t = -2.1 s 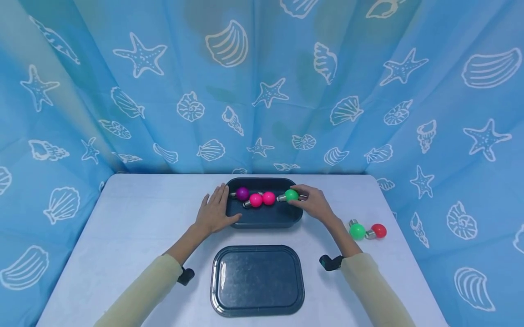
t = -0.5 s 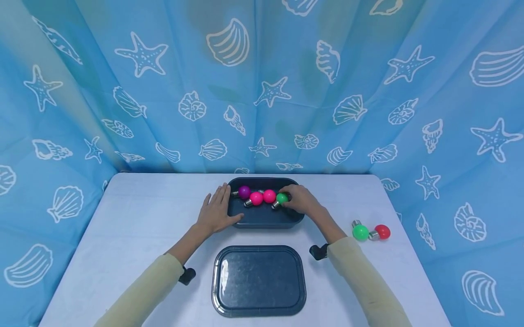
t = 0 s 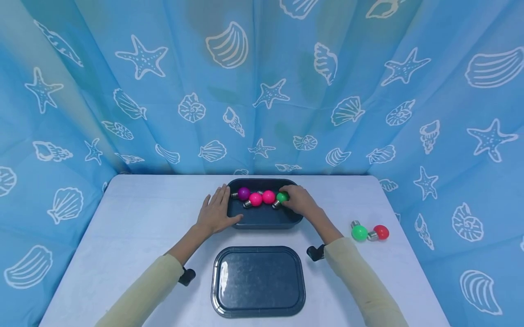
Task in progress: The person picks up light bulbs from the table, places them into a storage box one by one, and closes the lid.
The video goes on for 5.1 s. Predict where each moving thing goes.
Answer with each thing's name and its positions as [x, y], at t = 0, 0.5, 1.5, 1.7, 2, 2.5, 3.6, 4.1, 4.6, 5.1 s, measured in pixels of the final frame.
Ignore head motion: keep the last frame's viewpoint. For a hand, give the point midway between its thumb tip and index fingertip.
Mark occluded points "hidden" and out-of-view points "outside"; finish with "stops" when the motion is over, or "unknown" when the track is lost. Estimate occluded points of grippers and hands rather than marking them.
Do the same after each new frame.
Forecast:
green light bulb: [359, 233] [359, 233] [359, 233] [359, 233] [359, 232] [358, 231] [341, 217] [316, 206] [293, 201] [279, 207]
right hand: [284, 195] [295, 191] [361, 217] [364, 222] [364, 226] [361, 225] [343, 214] [320, 204] [297, 200] [283, 204]

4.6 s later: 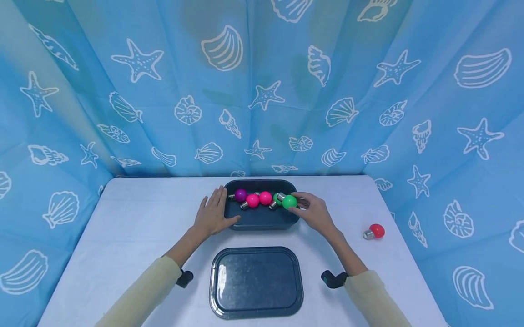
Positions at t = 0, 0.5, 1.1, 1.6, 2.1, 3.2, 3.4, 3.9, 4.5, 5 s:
green light bulb: [289, 202] [276, 208] [272, 212] [272, 213] [272, 215] stops
right hand: [293, 200] [280, 205] [275, 210] [276, 209] [278, 207] [344, 214] [356, 214] [373, 219] [375, 223] [371, 222]

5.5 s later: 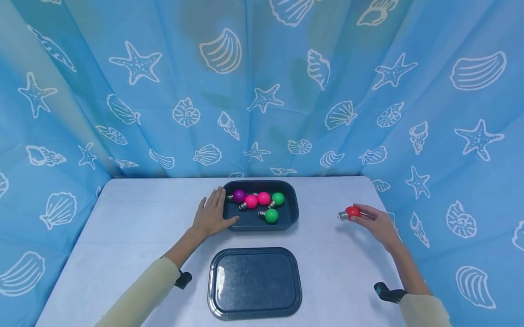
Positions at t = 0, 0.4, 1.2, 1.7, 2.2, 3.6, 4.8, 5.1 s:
red light bulb: [351, 213] [326, 208] [277, 210] [264, 209] [258, 211] [252, 212] stops
right hand: [353, 208] [328, 204] [282, 205] [269, 205] [261, 207] [257, 208] [280, 210] [293, 221]

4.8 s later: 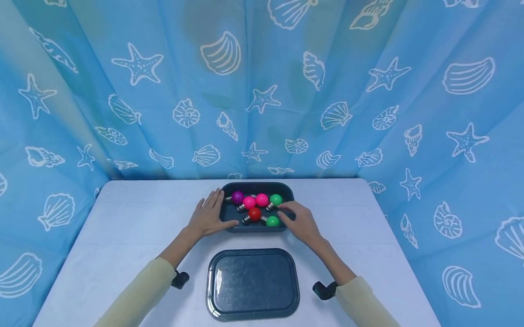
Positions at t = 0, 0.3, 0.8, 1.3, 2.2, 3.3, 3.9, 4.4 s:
left hand: [235, 204] [230, 205] [215, 225] [210, 263] [215, 276] [218, 277] [219, 271] [218, 269]
right hand: [281, 208] [295, 218] [305, 239] [299, 262] [298, 270] [300, 270] [302, 268] [303, 262]

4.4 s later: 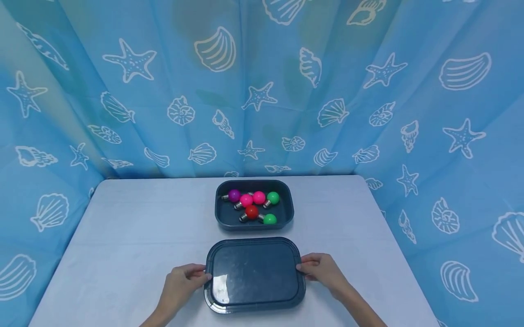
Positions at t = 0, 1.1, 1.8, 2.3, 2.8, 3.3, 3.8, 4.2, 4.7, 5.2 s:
dark blue box lid: [255, 274] [255, 273] [256, 250] [257, 231] [256, 214] [256, 209] [259, 205] [259, 207] stops
left hand: [215, 268] [218, 264] [220, 243] [219, 228] [218, 215] [216, 213] [219, 209] stops
right hand: [301, 260] [298, 259] [300, 240] [303, 222] [302, 209] [306, 204] [309, 202] [306, 205] [305, 205] [302, 208]

